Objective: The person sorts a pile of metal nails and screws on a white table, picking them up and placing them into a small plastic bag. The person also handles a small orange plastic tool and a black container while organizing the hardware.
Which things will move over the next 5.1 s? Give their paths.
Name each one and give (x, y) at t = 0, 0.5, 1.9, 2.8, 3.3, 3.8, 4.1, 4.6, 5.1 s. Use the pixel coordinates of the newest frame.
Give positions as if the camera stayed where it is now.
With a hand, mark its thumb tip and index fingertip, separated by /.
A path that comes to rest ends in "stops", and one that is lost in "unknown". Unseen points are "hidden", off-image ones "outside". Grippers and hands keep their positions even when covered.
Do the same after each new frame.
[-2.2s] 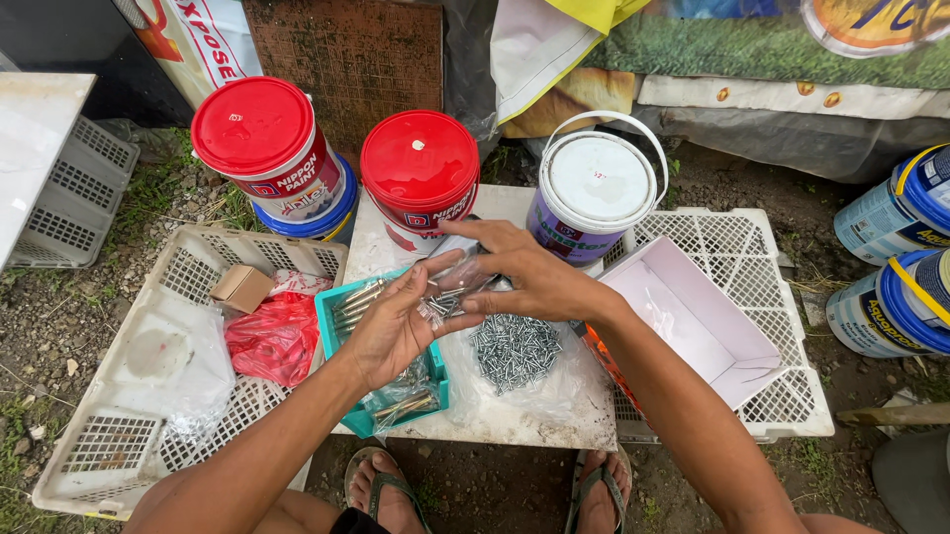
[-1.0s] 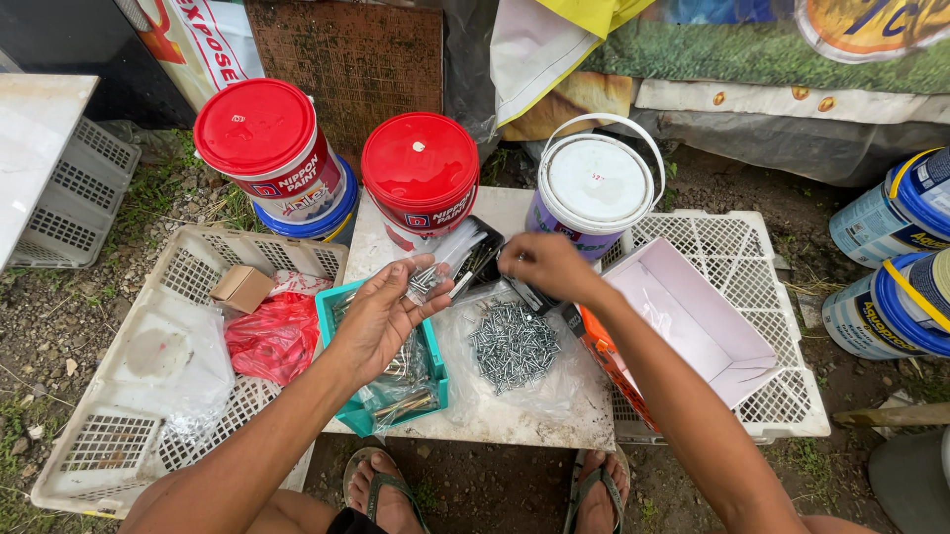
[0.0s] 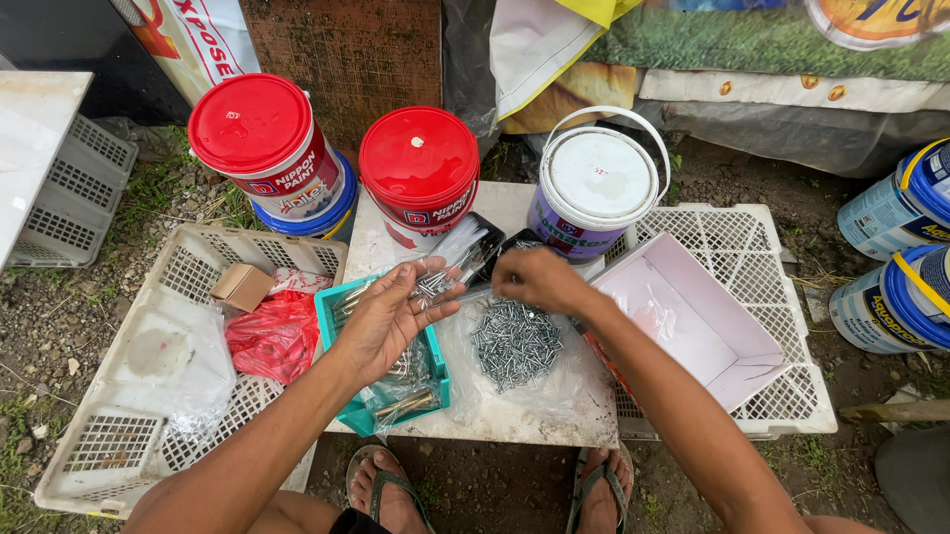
small clear plastic bag of screws: (441, 280) (449, 289) (402, 279) (442, 297) stops
left hand: (411, 267)/(441, 260) (422, 276)/(452, 274) (377, 257)/(406, 256) (416, 284)/(444, 290) (412, 281)/(438, 283) stops
right hand: (493, 289)/(494, 287) (489, 263)/(490, 255) (500, 320)/(500, 320) (465, 276)/(467, 271) (484, 222)/(479, 239) (502, 327)/(505, 323) (501, 330)/(502, 325) (488, 266)/(481, 244) (473, 258)/(475, 246)

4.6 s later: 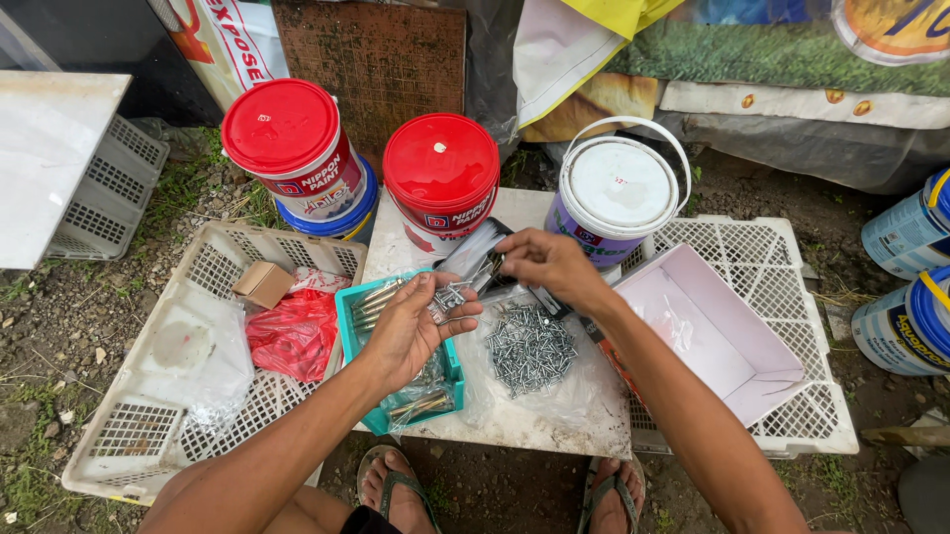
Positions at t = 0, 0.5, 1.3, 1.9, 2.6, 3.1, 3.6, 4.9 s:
right hand: (505, 270)/(499, 249) (492, 261)/(494, 250) (506, 275)/(505, 268) (506, 334)/(500, 329) (509, 275)/(509, 276) (501, 275)/(503, 275) (488, 274)/(493, 274) (522, 331)/(521, 330)

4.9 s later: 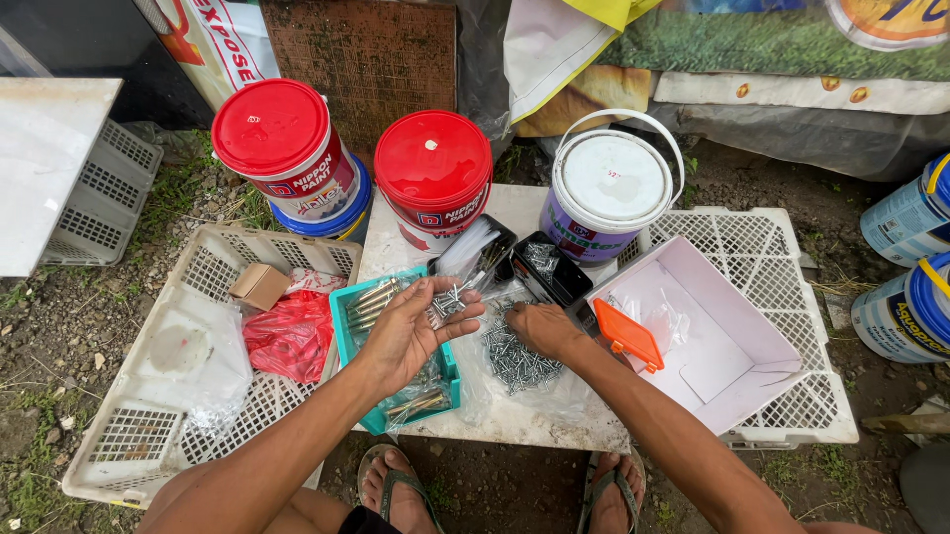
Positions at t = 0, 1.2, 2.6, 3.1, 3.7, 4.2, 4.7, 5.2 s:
right hand: (519, 329)/(518, 327) (504, 308)/(505, 307) (506, 334)/(504, 327) (507, 322)/(512, 329) (503, 250)/(504, 241) (472, 254)/(474, 248) (480, 252)/(477, 242) (505, 237)/(509, 224)

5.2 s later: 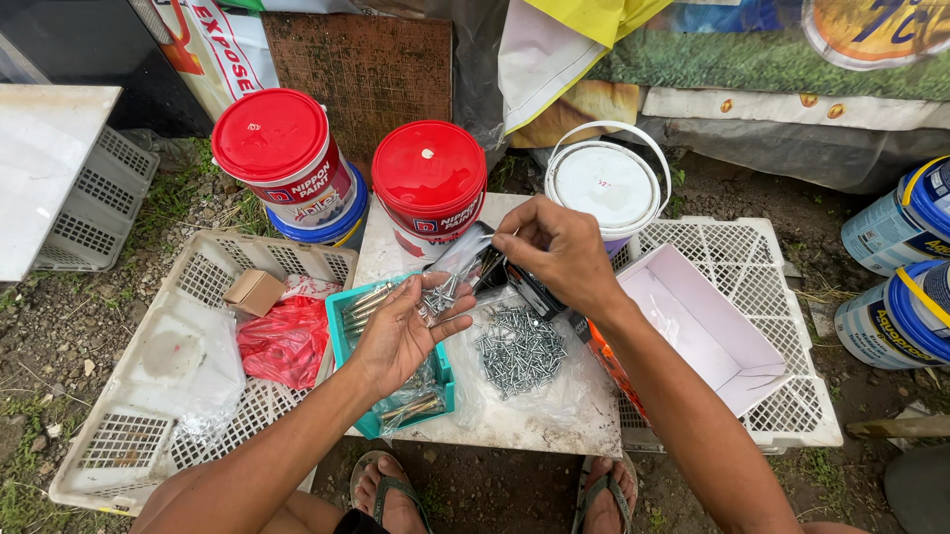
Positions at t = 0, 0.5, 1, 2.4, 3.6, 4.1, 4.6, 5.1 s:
right hand: (499, 240)/(503, 228) (491, 236)/(488, 240) (480, 243)/(484, 249) (493, 273)/(478, 273) (495, 269)/(502, 259) (468, 242)/(468, 255) (517, 327)/(510, 320) (514, 327)/(510, 322)

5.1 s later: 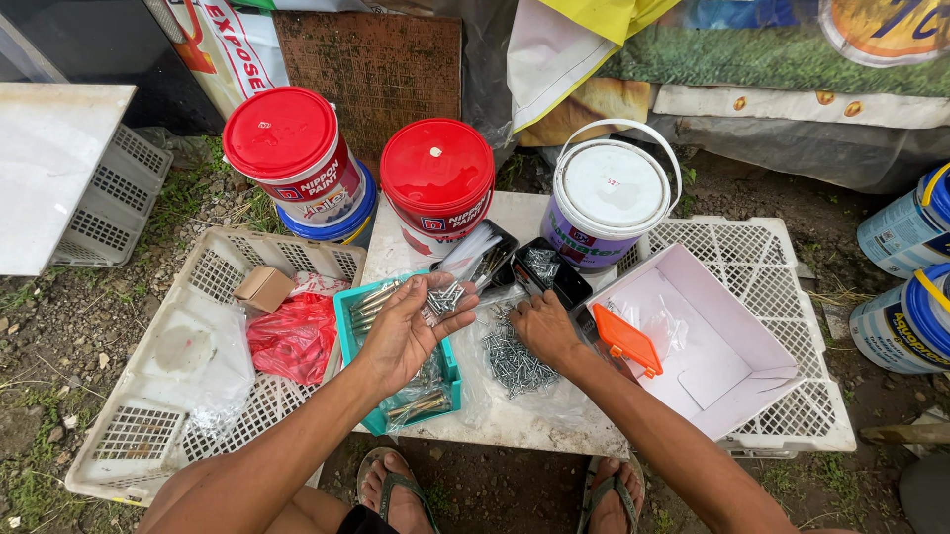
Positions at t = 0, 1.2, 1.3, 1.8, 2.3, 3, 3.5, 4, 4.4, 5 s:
left hand: (422, 278)/(449, 277) (420, 276)/(449, 274) (420, 277)/(450, 274) (420, 278)/(448, 277) (420, 277)/(446, 277) (419, 279)/(446, 278) (418, 275)/(445, 274) (425, 275)/(453, 266) (477, 318)/(474, 292) (475, 308)/(468, 282)
right hand: (522, 326)/(518, 321) (466, 255)/(474, 266) (487, 227)/(485, 247) (525, 328)/(522, 327) (528, 327)/(524, 331) (515, 254)/(519, 249) (468, 278)/(461, 269) (466, 291)/(465, 289) (476, 297)/(473, 295) (467, 287)/(466, 280)

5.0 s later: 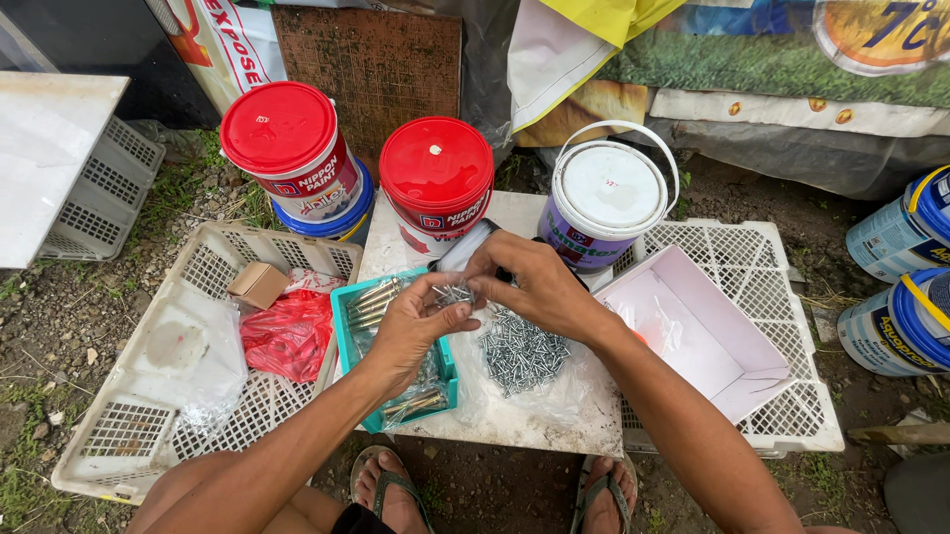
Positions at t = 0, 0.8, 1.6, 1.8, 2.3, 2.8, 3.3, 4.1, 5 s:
small clear plastic bag of screws: (456, 292) (461, 295) (466, 300) (476, 303) (471, 295) (462, 286) (462, 280) (465, 273) (479, 234)
left hand: (473, 305)/(466, 279) (477, 316)/(476, 290) (484, 316)/(475, 302) (487, 315)/(478, 305) (459, 285)/(460, 283) (444, 270)/(453, 280) (467, 296)/(464, 268) (467, 289)/(464, 270) (479, 222)/(480, 221)
right hand: (466, 284)/(465, 277) (470, 307)/(485, 301) (471, 291)/(485, 303) (473, 272)/(489, 284) (463, 268)/(471, 268) (465, 268)/(470, 263) (461, 274)/(466, 257) (468, 264)/(476, 253) (487, 212)/(496, 204)

